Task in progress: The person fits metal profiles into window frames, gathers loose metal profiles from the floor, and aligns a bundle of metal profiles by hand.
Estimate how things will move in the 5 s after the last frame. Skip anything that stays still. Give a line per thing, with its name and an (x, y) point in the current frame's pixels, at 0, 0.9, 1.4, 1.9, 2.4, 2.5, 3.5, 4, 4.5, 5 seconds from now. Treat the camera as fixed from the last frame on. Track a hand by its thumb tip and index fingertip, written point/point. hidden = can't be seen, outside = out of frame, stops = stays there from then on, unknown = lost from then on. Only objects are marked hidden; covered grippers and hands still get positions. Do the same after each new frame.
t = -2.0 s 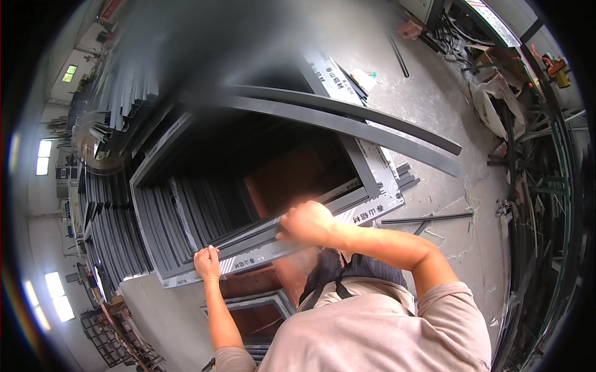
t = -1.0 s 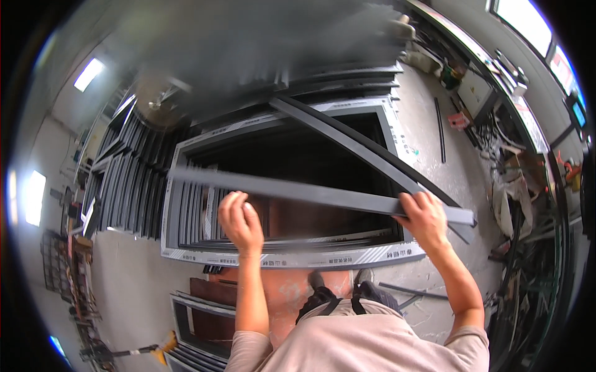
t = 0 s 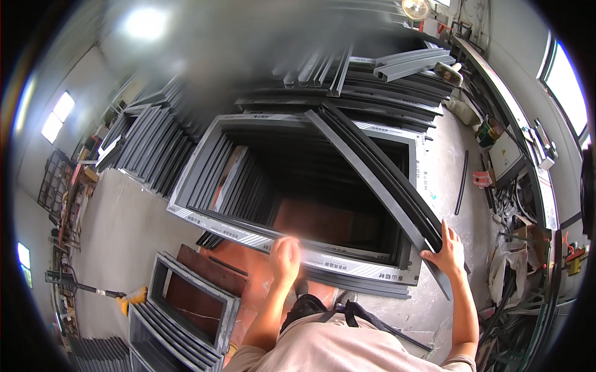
small bundle of grey metal profiles: (389, 179) (370, 208) (373, 326) outside outside outside (352, 370) (359, 370) stops
long grey metal profile: (382, 335) (382, 335) (382, 335) (382, 335) (382, 335) (382, 335) (382, 335) (372, 355) (377, 356) outside
left hand: (295, 245)/(295, 242) (304, 255)/(304, 249) (302, 256)/(304, 243) (296, 248)/(299, 234) (295, 249)/(299, 236) (294, 248)/(298, 235) (275, 327)/(279, 319) (276, 327)/(276, 320) (271, 326)/(273, 320) (296, 337)/(299, 331)
right hand: (421, 257)/(446, 220) (391, 297)/(415, 271) outside outside outside outside (307, 359)/(305, 367) (310, 338)/(313, 340) (288, 361)/(295, 360) outside

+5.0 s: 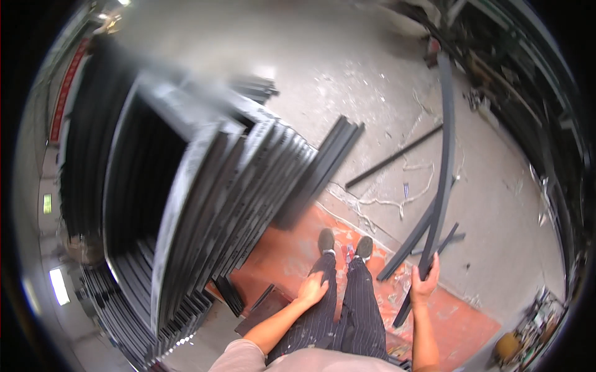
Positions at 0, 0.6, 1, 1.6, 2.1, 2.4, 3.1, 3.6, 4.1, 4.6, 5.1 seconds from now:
long grey metal profile: (445, 181) (168, 184) (152, 270) (123, 255) (61, 183) (63, 187) (88, 216) (305, 102) (450, 191) (439, 153) (369, 142)
left hand: (325, 282)/(321, 274) (145, 268)/(121, 255) (154, 249)/(165, 260) (157, 256)/(168, 269) (158, 269)/(173, 276) (155, 269)/(170, 277) (136, 272)/(149, 274) (271, 252)/(277, 238) (329, 293)/(321, 288) (364, 264)/(354, 259) (351, 248)/(345, 249)
right hand: (414, 269)/(435, 254) (265, 180)/(240, 153) (185, 220)/(170, 208) (185, 202)/(178, 190) (187, 217)/(193, 204) (183, 216)/(192, 205) (183, 222)/(171, 199) (379, 235)/(389, 229) (420, 245)/(424, 250) (404, 228)/(405, 234) (363, 203)/(362, 206)

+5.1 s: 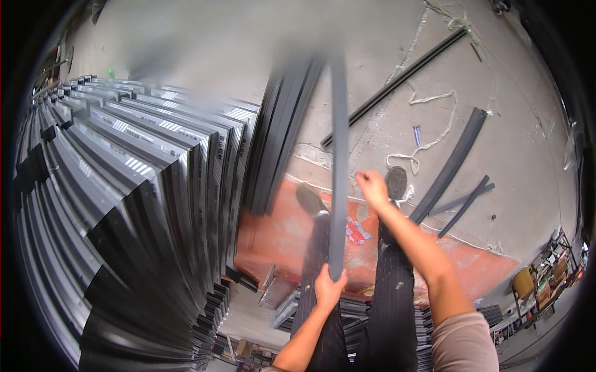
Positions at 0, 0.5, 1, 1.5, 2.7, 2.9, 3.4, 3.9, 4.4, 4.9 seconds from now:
long grey metal profile: (340, 163) (341, 163) (450, 122) (392, 197) hidden hidden outside (80, 315) (90, 274) (65, 257)
dark grey metal profile: (393, 86) (411, 95) (461, 130) (442, 130) hidden (110, 300) (161, 321) (153, 329) (138, 355) (140, 346)
left hand: (345, 269)/(338, 270) (344, 282)/(337, 279) (363, 338)/(351, 327) (370, 306)/(365, 299) unknown
right hand: (356, 176)/(356, 176) (376, 122)/(380, 123) (467, 194)/(468, 189) (418, 170)/(429, 170) unknown

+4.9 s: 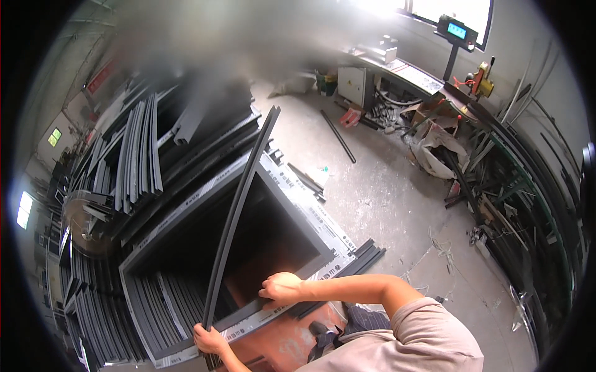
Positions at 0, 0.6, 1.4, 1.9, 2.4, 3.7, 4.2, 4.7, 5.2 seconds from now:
long grey metal profile: (235, 212) (296, 206) (413, 305) (431, 311) (429, 313) outside outside outside outside
dark grey metal profile: (261, 302) (312, 245) (422, 345) (415, 344) (423, 342) hidden hidden hidden hidden
left hand: (205, 326)/(200, 328) (217, 318)/(215, 320) (352, 353)/(341, 349) (371, 350)/(363, 349) (375, 363)/(365, 362) outside outside outside outside
right hand: (268, 308)/(268, 297) (370, 290)/(382, 285) (408, 360)/(408, 364) (400, 359)/(395, 363) (402, 369)/(403, 370) outside outside outside outside

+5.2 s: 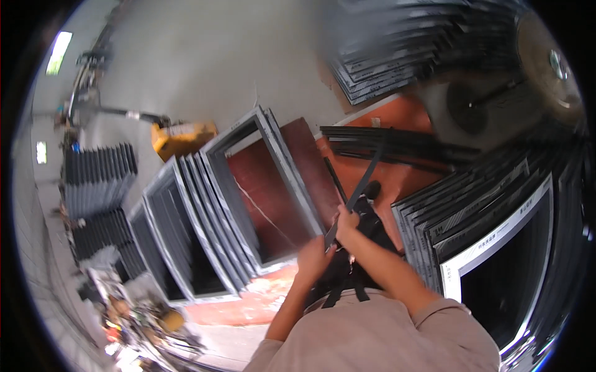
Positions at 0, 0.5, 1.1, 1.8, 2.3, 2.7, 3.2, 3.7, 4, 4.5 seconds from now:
long grey metal profile: (360, 189) (406, 139) (432, 132) (401, 161) (404, 171) hidden hidden hidden hidden hidden
large bundle of dark metal profiles: (396, 149) (396, 149) (396, 149) (396, 149) (414, 133) (416, 133) (418, 135) (442, 132) (473, 129) (552, 149)
left hand: (333, 247)/(322, 244) (374, 185)/(366, 172) (407, 143)/(405, 131) (363, 129)/(360, 127) (400, 140)/(394, 133) (399, 137)/(393, 140) (393, 140)/(389, 140) (393, 132)/(392, 133) (392, 126)/(398, 130) (402, 105)/(410, 115)
right hand: (340, 206)/(340, 212) (387, 137)/(385, 144) (408, 134)/(405, 142) (381, 163)/(382, 168) (398, 164)/(393, 170) (395, 144)/(393, 146) (381, 142)/(384, 150) (389, 133)/(395, 147) (391, 127)/(401, 145) (414, 113)/(432, 142)

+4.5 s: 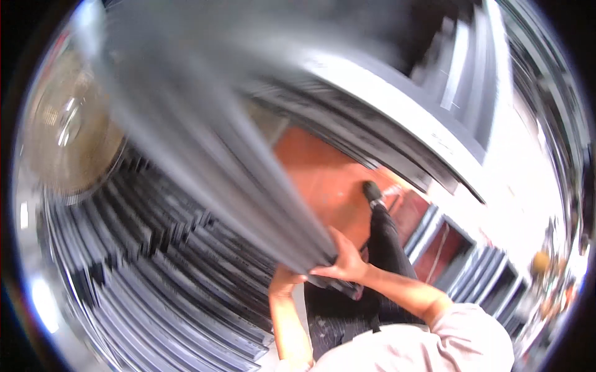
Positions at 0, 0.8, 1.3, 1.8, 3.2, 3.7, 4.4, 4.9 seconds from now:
large bundle of dark metal profiles: (223, 167) hidden hidden hidden hidden (536, 331) (531, 327) (534, 311)
left hand: (308, 279)/(302, 249) (502, 321)/(510, 282) unknown
right hand: (312, 273)/(324, 228) (499, 342)/(554, 297) unknown

